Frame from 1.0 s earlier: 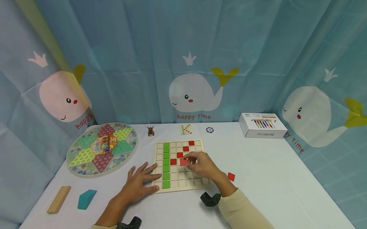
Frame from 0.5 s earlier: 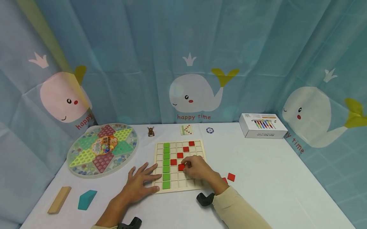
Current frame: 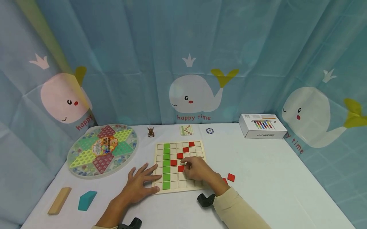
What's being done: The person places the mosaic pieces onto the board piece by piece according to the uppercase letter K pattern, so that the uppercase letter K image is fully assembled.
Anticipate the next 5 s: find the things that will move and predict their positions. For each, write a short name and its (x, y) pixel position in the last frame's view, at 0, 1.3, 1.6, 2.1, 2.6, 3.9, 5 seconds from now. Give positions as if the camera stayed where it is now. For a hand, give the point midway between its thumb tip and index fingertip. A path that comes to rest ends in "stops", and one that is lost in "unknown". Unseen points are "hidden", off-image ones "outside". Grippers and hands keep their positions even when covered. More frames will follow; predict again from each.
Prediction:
red square mosaic tile: (224, 181) (224, 181) (224, 181) (223, 172) (220, 163) (190, 174) (189, 176)
right hand: (179, 169) (220, 177) (221, 183) (222, 174) (219, 165) (188, 176) (211, 162)

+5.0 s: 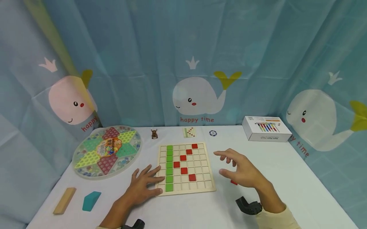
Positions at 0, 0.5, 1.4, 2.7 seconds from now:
red square mosaic tile: (234, 182) (234, 182) (236, 173) (204, 176)
right hand: (214, 164) (230, 173) (233, 176) (201, 179)

